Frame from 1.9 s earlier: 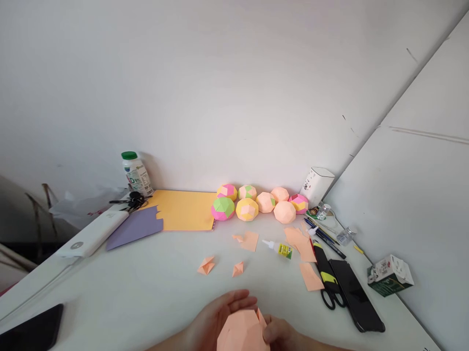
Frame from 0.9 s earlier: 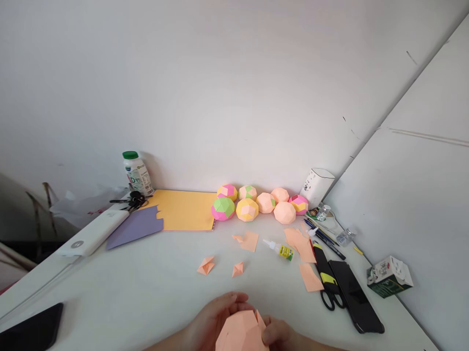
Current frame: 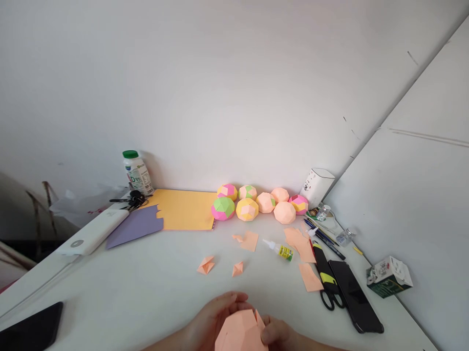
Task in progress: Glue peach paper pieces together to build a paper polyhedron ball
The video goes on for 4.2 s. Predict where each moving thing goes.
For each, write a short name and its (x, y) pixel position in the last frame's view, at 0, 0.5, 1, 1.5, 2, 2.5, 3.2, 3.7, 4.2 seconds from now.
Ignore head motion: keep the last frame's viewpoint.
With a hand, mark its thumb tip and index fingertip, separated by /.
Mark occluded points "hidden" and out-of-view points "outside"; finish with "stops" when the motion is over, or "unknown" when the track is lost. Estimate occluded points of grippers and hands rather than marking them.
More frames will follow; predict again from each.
unfinished peach paper ball: (241, 336) (240, 337) (241, 345) (249, 299) (248, 310) (250, 313) (251, 314) (259, 322) (262, 323)
left hand: (244, 291)/(250, 317) (244, 290)/(248, 316) (233, 287)/(245, 291) (239, 311)/(241, 271) (240, 318)/(245, 278) (241, 324)/(247, 281) (240, 322)/(248, 286) (242, 336)/(252, 294) (244, 335)/(247, 298)
right hand: (262, 346)/(243, 344) (262, 347)/(247, 343) (262, 339)/(242, 331) (257, 304)/(252, 304) (253, 318)/(241, 311) (258, 322)/(244, 311) (260, 313)/(244, 314) (270, 315)/(274, 338) (264, 325)/(263, 325)

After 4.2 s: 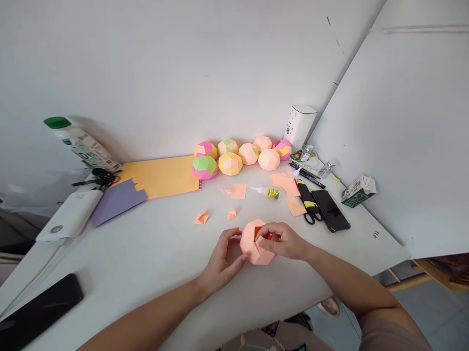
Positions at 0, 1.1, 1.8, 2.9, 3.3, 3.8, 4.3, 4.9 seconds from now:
unfinished peach paper ball: (257, 242) (249, 259) (251, 261) (249, 250) (245, 240) (240, 239) stops
small glue bottle with yellow label: (267, 191) (267, 191) (267, 191) (278, 210) (256, 245) (253, 250) stops
left hand: (244, 253)/(243, 230) (247, 279)/(253, 272) (240, 254)/(239, 262) (246, 265)/(243, 266) (242, 249)/(240, 251) (244, 254)/(239, 259) (245, 256)/(240, 264) (245, 255)/(238, 264)
right hand: (258, 242)/(258, 243) (255, 273)/(255, 272) (265, 223)/(260, 223) (286, 207)/(282, 200) (265, 257)/(268, 231) (257, 268)/(262, 236) stops

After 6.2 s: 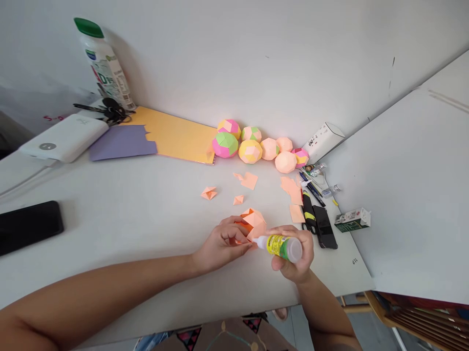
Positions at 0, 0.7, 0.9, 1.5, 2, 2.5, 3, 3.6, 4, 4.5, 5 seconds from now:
unfinished peach paper ball: (251, 227) (252, 227) (251, 227) (251, 226) (249, 226) (250, 225) (251, 225) (256, 230) (255, 230) (259, 230) (252, 242)
small glue bottle with yellow label: (278, 246) (280, 245) (280, 244) (283, 227) (282, 218) (288, 219) (298, 211) (284, 207) (281, 214) (300, 214) (300, 214)
left hand: (254, 245)/(245, 251) (254, 245)/(245, 251) (254, 245)/(245, 251) (252, 240)/(243, 247) (249, 232)/(240, 238) (250, 230)/(241, 236) (248, 228)/(241, 235) (252, 240)/(240, 244) (250, 239)/(240, 244) (243, 249)/(259, 244) (243, 246)/(254, 239)
right hand: (274, 265)/(285, 234) (273, 265)/(285, 234) (273, 265)/(286, 233) (287, 228)/(288, 220) (289, 216)/(284, 211) (292, 219)/(290, 213) (302, 212)/(300, 213) (277, 211)/(283, 213) (274, 217)/(273, 215) (272, 228)/(270, 219) (254, 251)/(259, 229)

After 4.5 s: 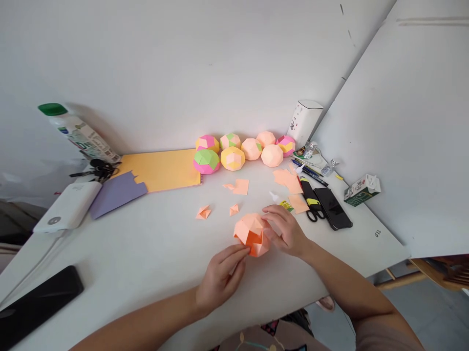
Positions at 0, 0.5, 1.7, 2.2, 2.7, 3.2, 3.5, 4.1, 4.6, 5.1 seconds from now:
unfinished peach paper ball: (252, 235) (248, 249) (248, 251) (248, 251) (249, 252) (244, 256) (243, 259) (242, 252) (243, 247) (243, 247)
left hand: (242, 258)/(254, 250) (243, 254)/(249, 245) (238, 250)/(245, 252) (238, 249)/(244, 250) (240, 252)/(248, 250) (238, 247)/(242, 246) (226, 243)/(240, 227) (217, 257)/(222, 259) (234, 249)/(232, 263) (237, 250)/(236, 268)
right hand: (266, 228)/(261, 220) (252, 257)/(249, 235) (261, 245)/(253, 247) (261, 245)/(255, 249) (259, 250)/(255, 248) (251, 244)/(243, 226) (251, 254)/(243, 227) (244, 274)/(244, 226) (241, 270)/(246, 225) (243, 267)/(245, 225)

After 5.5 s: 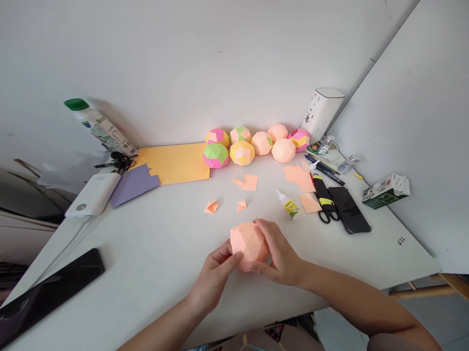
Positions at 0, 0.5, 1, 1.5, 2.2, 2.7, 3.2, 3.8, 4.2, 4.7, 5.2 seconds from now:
unfinished peach paper ball: (249, 247) (241, 246) (241, 249) (241, 248) (238, 249) (239, 250) (238, 245) (244, 257) (243, 255) (246, 239) (244, 240)
left hand: (241, 250)/(248, 252) (230, 248)/(241, 243) (234, 257)/(243, 250) (241, 268)/(248, 268) (239, 262)/(247, 271) (242, 263)/(247, 273) (241, 261)/(244, 268) (239, 272)/(238, 277) (235, 272)/(234, 243) (249, 269)/(228, 219) (247, 263)/(226, 217)
right hand: (249, 268)/(254, 221) (254, 267)/(254, 221) (254, 275)/(252, 224) (254, 270)/(252, 222) (258, 274)/(249, 228) (257, 274)/(248, 230) (257, 271)/(247, 230) (262, 295)/(248, 229) (259, 279)/(251, 229) (260, 260)/(252, 221) (253, 267)/(249, 222)

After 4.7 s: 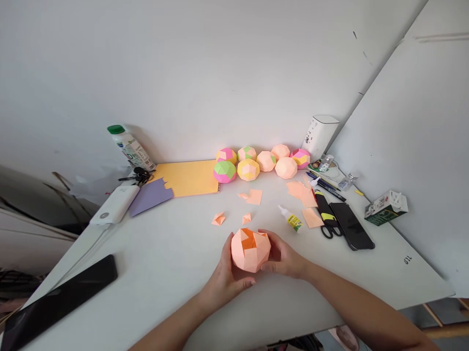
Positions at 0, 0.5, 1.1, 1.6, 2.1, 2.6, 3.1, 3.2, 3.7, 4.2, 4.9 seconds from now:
unfinished peach paper ball: (251, 250) (248, 251) (247, 246) (247, 249) (244, 244) (240, 235) (241, 236) (240, 237) stops
small folded peach paper piece: (247, 218) (247, 218) (247, 218) (247, 218) (242, 216) (244, 212) (246, 207) (240, 224) (237, 276) (241, 271) (243, 281)
left hand: (253, 278)/(233, 230) (251, 273)/(232, 228) (250, 268)/(230, 227) (248, 270)/(230, 227) (242, 261)/(230, 227) (233, 253)/(223, 222) (233, 261)/(226, 224) (233, 264)/(224, 226) (242, 285)/(247, 285) (242, 273)/(242, 278) (245, 284)/(245, 290)
right hand: (263, 269)/(256, 233) (257, 277)/(253, 233) (264, 233)/(258, 218) (247, 213)/(246, 207) (249, 217)/(241, 217) (251, 217)/(245, 220) (255, 212)/(246, 214) (251, 227)/(243, 231) (246, 276)/(249, 280) (248, 270)/(252, 275) (282, 228)/(281, 217)

